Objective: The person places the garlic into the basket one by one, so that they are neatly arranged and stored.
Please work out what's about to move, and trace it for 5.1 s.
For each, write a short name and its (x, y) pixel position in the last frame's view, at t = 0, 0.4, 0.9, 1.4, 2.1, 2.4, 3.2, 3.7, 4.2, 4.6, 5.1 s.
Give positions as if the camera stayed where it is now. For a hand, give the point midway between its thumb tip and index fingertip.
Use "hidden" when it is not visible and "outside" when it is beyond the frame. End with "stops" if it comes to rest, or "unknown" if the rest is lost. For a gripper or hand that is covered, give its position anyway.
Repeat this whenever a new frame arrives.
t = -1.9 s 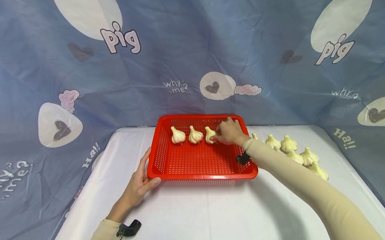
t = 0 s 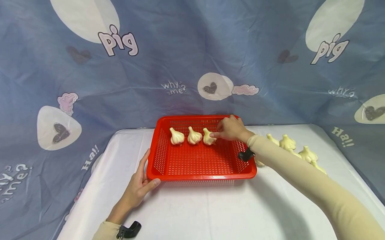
white garlic bulb: (318, 169) (318, 169) (318, 169) (318, 169) (318, 169) (315, 171) (315, 168) (309, 153) (291, 139) (270, 131) (247, 130)
right hand: (210, 134) (217, 126) (256, 122) (298, 142) (316, 167) (313, 171) (311, 170) (305, 153) (288, 140) (267, 131) (244, 131)

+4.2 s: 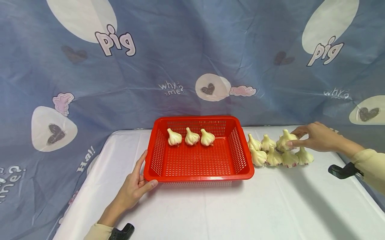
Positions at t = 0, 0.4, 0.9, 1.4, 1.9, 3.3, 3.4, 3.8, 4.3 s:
white garlic bulb: (288, 140) (267, 132) (245, 131) (232, 132) (226, 134) (223, 132) (222, 132) (222, 134) (220, 134)
right hand: (285, 140) (264, 132) (241, 131) (228, 132) (223, 133) (220, 134) stops

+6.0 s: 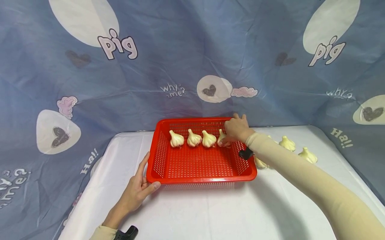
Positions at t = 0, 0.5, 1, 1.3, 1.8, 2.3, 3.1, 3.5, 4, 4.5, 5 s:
white garlic bulb: (260, 162) (260, 162) (260, 162) (260, 162) (260, 162) (260, 162) (261, 159) (261, 159) (263, 157) (265, 142) (249, 127)
right hand: (220, 140) (221, 141) (229, 130) (246, 133) (265, 154) (262, 157) (258, 160) (257, 160) (258, 159) (261, 143) (245, 129)

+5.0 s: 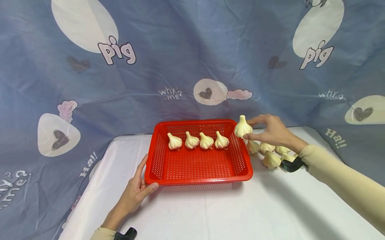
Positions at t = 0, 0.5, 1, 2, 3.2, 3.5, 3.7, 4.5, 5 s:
white garlic bulb: (243, 128) (220, 125) (204, 131) (179, 144) (176, 152) (175, 154) stops
right hand: (241, 130) (218, 128) (201, 133) (177, 146) (174, 154) stops

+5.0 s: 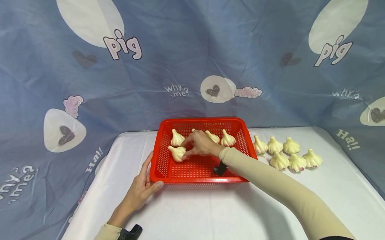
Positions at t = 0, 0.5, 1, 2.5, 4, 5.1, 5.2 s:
white garlic bulb: (279, 161) (279, 161) (279, 161) (279, 161) (280, 159) (269, 141) (268, 140)
right hand: (177, 152) (188, 145) (213, 129) (278, 162) (275, 160) (265, 142) (264, 140)

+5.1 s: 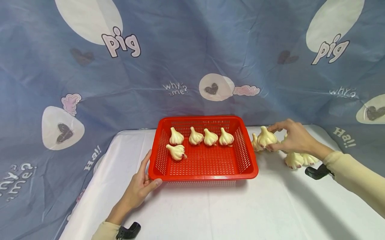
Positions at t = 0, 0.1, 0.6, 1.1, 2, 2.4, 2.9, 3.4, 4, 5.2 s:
white garlic bulb: (266, 139) (265, 137) (250, 130) (237, 131) (220, 134) (213, 137) (203, 144) (198, 150) stops
right hand: (263, 140) (262, 138) (248, 131) (235, 133) (214, 135) (209, 138) (200, 146) (195, 152) stops

